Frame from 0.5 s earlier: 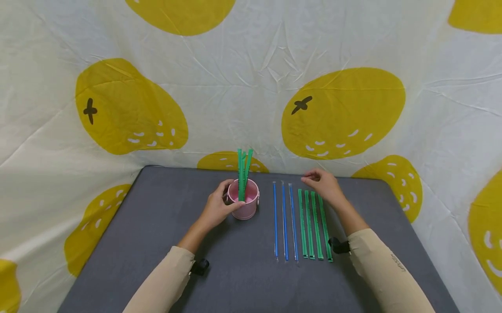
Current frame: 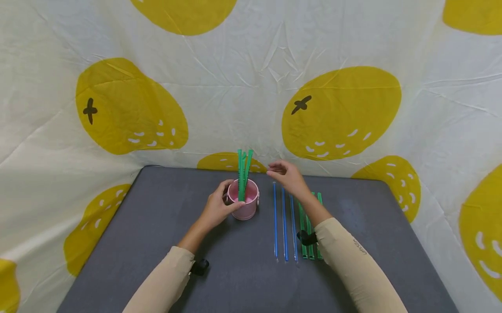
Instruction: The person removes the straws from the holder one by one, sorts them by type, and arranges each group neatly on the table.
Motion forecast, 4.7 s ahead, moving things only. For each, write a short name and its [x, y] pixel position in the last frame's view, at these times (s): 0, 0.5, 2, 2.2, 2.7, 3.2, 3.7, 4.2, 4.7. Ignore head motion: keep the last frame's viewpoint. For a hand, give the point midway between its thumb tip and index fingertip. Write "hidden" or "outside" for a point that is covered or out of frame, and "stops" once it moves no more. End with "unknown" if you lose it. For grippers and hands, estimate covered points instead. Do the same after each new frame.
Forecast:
green wrapped straw: [246, 175] [246, 175] [264, 159] [272, 151] [291, 151] [311, 165] [327, 189] [336, 209] [337, 224]
right hand: [273, 170] [254, 164] [272, 143] [281, 135] [302, 134] [321, 146] [337, 169] [341, 188] [341, 203]

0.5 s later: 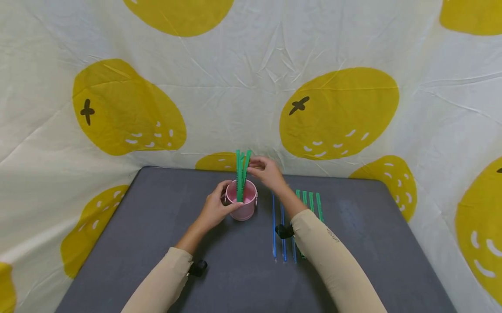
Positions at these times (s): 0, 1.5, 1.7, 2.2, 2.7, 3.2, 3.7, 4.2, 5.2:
green wrapped straw: [245, 175] [262, 159] [270, 152] [289, 152] [309, 165] [325, 189] [334, 209] [335, 224] [331, 227]
right hand: [253, 164] [270, 143] [279, 136] [300, 134] [319, 146] [334, 169] [338, 188] [339, 203] [335, 207]

